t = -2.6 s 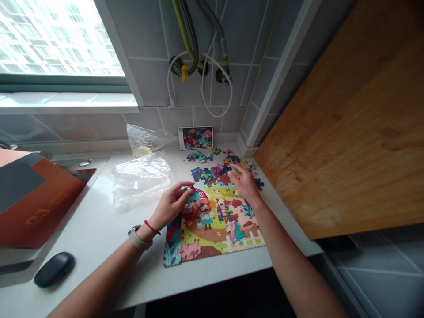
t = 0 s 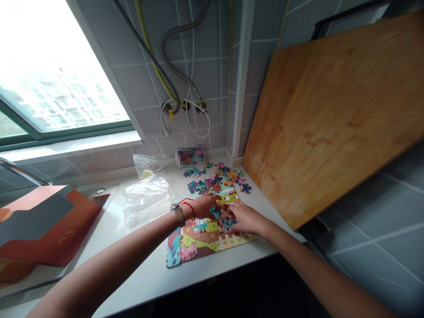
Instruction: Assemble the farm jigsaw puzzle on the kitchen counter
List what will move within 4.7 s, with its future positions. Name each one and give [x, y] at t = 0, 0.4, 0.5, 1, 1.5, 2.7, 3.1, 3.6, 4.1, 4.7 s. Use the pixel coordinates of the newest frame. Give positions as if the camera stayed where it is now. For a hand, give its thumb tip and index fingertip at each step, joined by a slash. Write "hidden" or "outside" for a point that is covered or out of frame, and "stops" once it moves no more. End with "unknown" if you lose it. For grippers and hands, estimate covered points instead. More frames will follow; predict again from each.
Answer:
bunch of teal puzzle pieces: [223, 215] [224, 219] [224, 218] [217, 212] [216, 209] [213, 211] [197, 198] [197, 177] [197, 186] [197, 186]
left hand: [214, 222]/[221, 203] [219, 225]/[216, 209] [219, 224]/[216, 209] [221, 222]/[217, 209] [213, 221]/[218, 207] [212, 221]/[214, 210] [199, 197]/[198, 196] [199, 178]/[199, 171] [200, 240]/[199, 219] [209, 225]/[207, 208]
right hand: [229, 231]/[225, 216] [230, 234]/[227, 218] [230, 230]/[229, 220] [245, 194]/[245, 194] [236, 205]/[234, 205] [230, 217]/[222, 212] [225, 218]/[216, 211] [217, 222]/[210, 216] [217, 223]/[209, 215] [211, 222]/[206, 208]

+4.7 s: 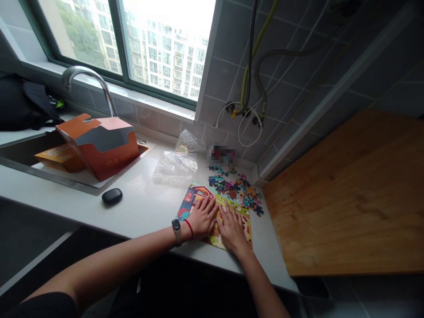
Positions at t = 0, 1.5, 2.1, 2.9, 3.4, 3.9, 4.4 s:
dark purple puzzle piece: hidden hidden hidden hidden hidden [228, 185] [239, 205]
left hand: [215, 219]/[219, 205] [173, 230]/[175, 210] [167, 209]/[171, 203] [169, 207]/[172, 198] [167, 207]/[172, 200] [167, 207]/[171, 202] [188, 201]/[193, 198]
right hand: [217, 219]/[218, 204] [218, 219]/[220, 206] [228, 175]/[225, 173] [214, 167]/[214, 163] [223, 177]/[224, 172] [228, 189]/[227, 182] [240, 199]/[237, 200]

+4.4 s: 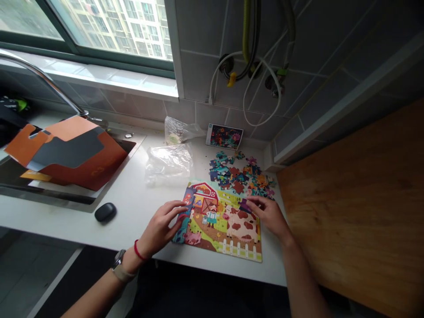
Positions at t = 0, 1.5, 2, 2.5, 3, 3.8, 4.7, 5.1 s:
dark purple puzzle piece: [245, 205] [245, 232] [240, 235] [239, 235] [238, 230] [227, 220] stops
light purple puzzle piece: hidden [272, 193] [268, 190] [272, 189] [264, 223] [253, 241] [256, 242] [246, 224]
left hand: [182, 216]/[188, 211] [237, 267]/[248, 255] [231, 267]/[242, 257] [231, 267]/[241, 256] [231, 263]/[239, 251] [215, 271]/[227, 266] [254, 311]/[258, 305] [254, 289]/[252, 282]
right hand: [247, 201]/[244, 198] [270, 195]/[269, 188] [263, 195]/[267, 189] [269, 189]/[272, 190] [267, 224]/[265, 221] [258, 254]/[254, 241] [263, 256]/[262, 247] [269, 233]/[261, 229]

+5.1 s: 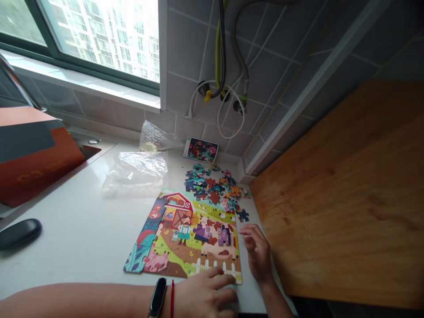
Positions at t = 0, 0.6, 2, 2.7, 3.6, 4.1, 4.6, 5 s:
dark purple puzzle piece: [202, 232] [202, 232] [202, 232] [203, 235] [206, 239] [207, 248] [207, 250] [207, 251]
light purple puzzle piece: [224, 236] [224, 236] [224, 236] [224, 240] [230, 227] [230, 227] [228, 225] [227, 230]
left hand: outside/[233, 311] outside/[227, 312] [228, 277]/[229, 270] [192, 244]/[200, 232] [197, 252]/[203, 243] [200, 258]/[205, 257] [199, 255]/[204, 250] [201, 255]/[205, 252]
right hand: [246, 235]/[239, 236] [244, 227]/[241, 236] [229, 241]/[226, 237] [224, 252]/[222, 240] [231, 242]/[225, 238] [234, 237]/[229, 231] [232, 235]/[228, 224] [232, 235]/[227, 228]

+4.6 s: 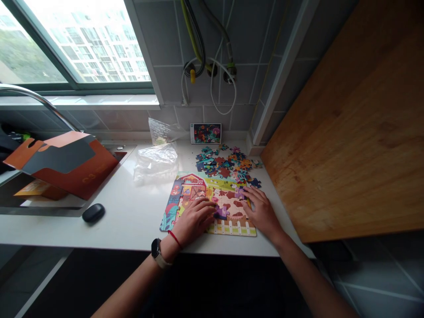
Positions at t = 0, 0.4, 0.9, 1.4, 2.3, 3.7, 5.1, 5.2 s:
dark purple puzzle piece: [221, 213] [221, 214] [219, 211] [218, 211] [222, 203] [221, 202] stops
light purple puzzle piece: [240, 193] [239, 198] [237, 200] [237, 201] [233, 205] [236, 202] [236, 198] [239, 195]
left hand: [214, 217]/[217, 213] [215, 216]/[219, 214] [208, 210]/[215, 209] [220, 218]/[216, 204] [219, 206]/[226, 195] [217, 204]/[222, 198] stops
right hand: [243, 200]/[239, 192] [243, 200]/[238, 195] [240, 202]/[238, 197] [240, 203]/[237, 198] [237, 209]/[233, 203] [238, 205]/[237, 201] [239, 203]/[234, 200] [242, 200]/[238, 198]

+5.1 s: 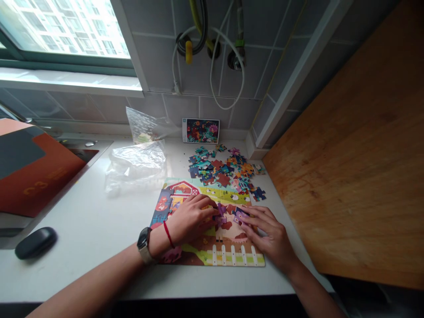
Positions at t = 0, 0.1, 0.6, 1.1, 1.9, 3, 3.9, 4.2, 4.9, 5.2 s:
dark purple puzzle piece: [221, 215] [220, 216] [219, 212] [219, 214] [218, 213] [203, 205] [203, 205] [203, 205] [203, 205] hidden
dark blue puzzle piece: hidden hidden hidden hidden hidden [227, 180] [211, 182] [209, 182] [211, 181] [213, 197]
left hand: [217, 221]/[219, 215] [216, 220]/[220, 215] [213, 216]/[217, 213] [214, 216]/[217, 212] [214, 218]/[217, 212] [208, 203]/[207, 189] [208, 207]/[211, 196] [204, 196]/[209, 190] [203, 197]/[206, 181] [208, 224]/[215, 206]
right hand: [244, 224]/[238, 220] [248, 220]/[244, 217] [250, 216]/[248, 209] [251, 214]/[247, 211] [250, 214]/[246, 213] [228, 179]/[225, 173] [211, 185]/[208, 175] [214, 178]/[217, 177] [217, 177]/[220, 180] [224, 196]/[223, 180]

